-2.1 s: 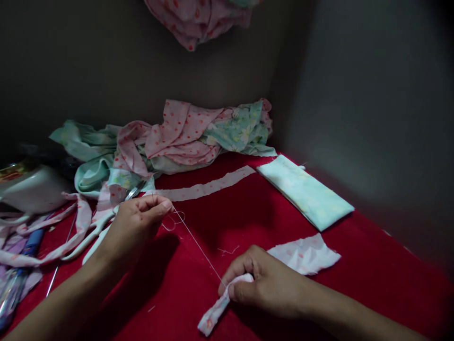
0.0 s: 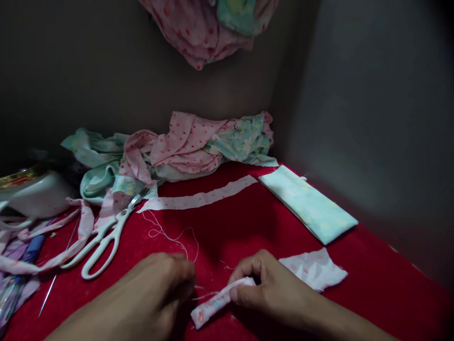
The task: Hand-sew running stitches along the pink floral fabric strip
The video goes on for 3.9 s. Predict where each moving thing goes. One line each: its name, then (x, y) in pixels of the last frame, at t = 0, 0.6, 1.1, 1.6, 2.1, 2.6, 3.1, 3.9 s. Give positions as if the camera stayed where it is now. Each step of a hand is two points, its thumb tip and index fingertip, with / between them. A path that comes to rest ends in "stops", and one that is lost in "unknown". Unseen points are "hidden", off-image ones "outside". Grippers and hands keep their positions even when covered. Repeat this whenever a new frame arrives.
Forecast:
sewing needle with thread: (198, 287) (215, 288) (216, 289) (215, 289) (220, 285) (220, 285) (220, 286) (225, 282)
left hand: (190, 289)/(185, 314) (209, 301)/(197, 337) (216, 299)/(213, 320) (212, 294)/(203, 328) (205, 290)/(209, 322) (205, 292)/(207, 324) (208, 296)/(217, 322) (214, 283)/(231, 287)
right hand: (238, 297)/(229, 303) (237, 296)/(223, 302) (238, 293)/(223, 300) (237, 294)/(225, 300) (237, 294)/(227, 300) (235, 292)/(228, 296) (236, 293)/(227, 299) (229, 295)/(232, 302)

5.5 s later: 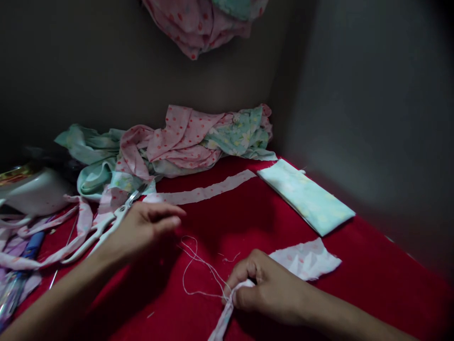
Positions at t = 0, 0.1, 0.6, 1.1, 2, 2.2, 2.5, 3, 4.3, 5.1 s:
pink floral fabric strip: (241, 285) (241, 285) (242, 284) (241, 283) (241, 283) (241, 282) (240, 282) (238, 273) stops
sewing needle with thread: (186, 244) (209, 266) (193, 234) (189, 254) (180, 217) (175, 213) (176, 214) (211, 261) (215, 279) (216, 280)
left hand: (180, 223)/(183, 217) (208, 265)/(218, 274) (190, 228)/(187, 238) (188, 241)/(199, 233) (180, 210)/(166, 221) (175, 208)/(164, 219) (179, 209)/(171, 222) (209, 291)/(207, 308) (215, 288)/(204, 325) (214, 288)/(205, 322)
right hand: (240, 300)/(220, 311) (241, 301)/(220, 312) (241, 301)/(222, 312) (241, 300)/(217, 315) (240, 300)/(219, 310) (241, 298)/(220, 310) (239, 297)/(219, 309) (234, 285)/(225, 291) stops

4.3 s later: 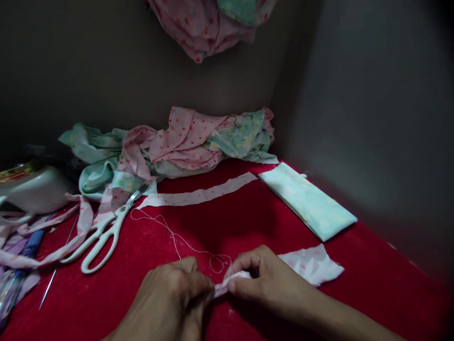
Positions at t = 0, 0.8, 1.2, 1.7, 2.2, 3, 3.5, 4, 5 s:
pink floral fabric strip: (238, 276) (238, 276) (238, 277) (236, 279) (237, 275) (241, 285) (240, 296) (240, 293) (243, 293)
sewing needle with thread: (215, 282) (216, 284) (218, 284) (221, 281) (218, 267) (192, 249) (172, 220) (204, 265) (141, 203)
left hand: (215, 292)/(204, 330) (214, 292)/(204, 327) (213, 292)/(220, 315) (217, 293)/(224, 309) (214, 284)/(213, 294) (230, 275)/(226, 295) (156, 203)/(147, 202) (202, 262)/(205, 262) (136, 194)/(158, 204)
right hand: (233, 291)/(223, 294) (236, 290)/(226, 296) (231, 294)/(225, 292) (230, 294)/(224, 297) (227, 289)/(223, 291) (224, 303)/(229, 313) (242, 306)/(217, 318) (245, 310)/(219, 325) (245, 309)/(221, 322)

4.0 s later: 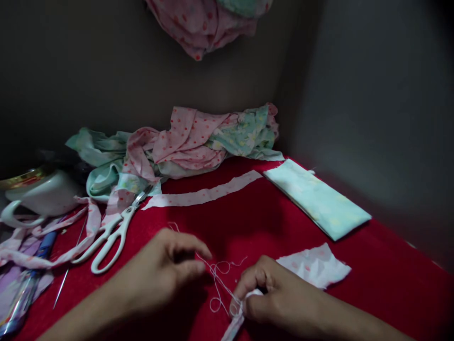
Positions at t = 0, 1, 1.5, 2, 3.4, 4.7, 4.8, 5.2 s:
pink floral fabric strip: (248, 295) (252, 294) (250, 291) (250, 292) (248, 274) stops
sewing needle with thread: (211, 266) (146, 204) (218, 279) (192, 235) (221, 257) (207, 281) (203, 280) (224, 283)
left hand: (208, 262)/(212, 263) (141, 195)/(163, 205) (228, 269)/(197, 283) (195, 223)/(167, 241) (237, 292)/(218, 315) (208, 279)/(197, 296) (206, 272)/(202, 280) (212, 290)/(207, 320)
right hand: (253, 311)/(228, 326) (254, 311)/(229, 323) (252, 310)/(229, 323) (251, 310)/(227, 319) (243, 287)/(232, 287) stops

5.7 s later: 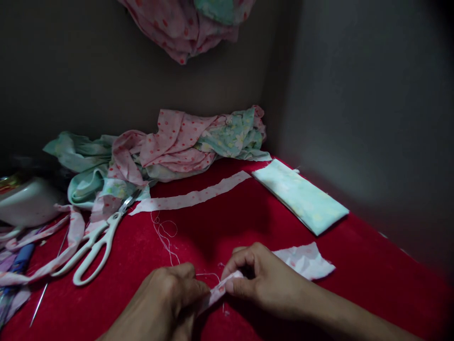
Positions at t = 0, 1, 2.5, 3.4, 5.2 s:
pink floral fabric strip: (233, 277) (231, 281) (231, 278) (238, 292) (239, 303)
sewing needle with thread: (211, 288) (213, 284) (213, 265) hidden (213, 298)
left hand: (203, 298)/(200, 333) (197, 297)/(206, 329) (211, 286)/(221, 297) unknown
right hand: (230, 287)/(220, 288) (230, 294)/(220, 298) (221, 293)/(221, 294) (227, 312)/(237, 323) (243, 320)/(220, 328)

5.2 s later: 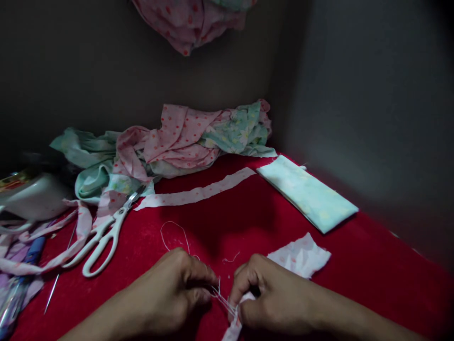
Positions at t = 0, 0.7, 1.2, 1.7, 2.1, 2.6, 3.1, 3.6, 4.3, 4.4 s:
pink floral fabric strip: (244, 298) (243, 297) (241, 290) (239, 287) (237, 272) (221, 278) (220, 275) (220, 293) (235, 275) (236, 274)
sewing needle with thread: (218, 293) (190, 252) (209, 278) (185, 232) (218, 273) (206, 240) (199, 243) stops
left hand: (208, 299)/(212, 320) (184, 228)/(187, 217) (216, 264)/(190, 282) (191, 217)/(175, 234) (228, 295)/(213, 313) (221, 285)/(204, 295) (223, 284)/(205, 291) (221, 298)/(203, 303) stops
right hand: (248, 315)/(225, 322) (248, 315)/(224, 323) (243, 306)/(222, 314) (240, 300)/(221, 310) (235, 278)/(216, 286) (233, 278)/(224, 286) (227, 272)/(225, 278) (225, 291)/(226, 305) (226, 283)/(223, 287) (226, 283)/(224, 287)

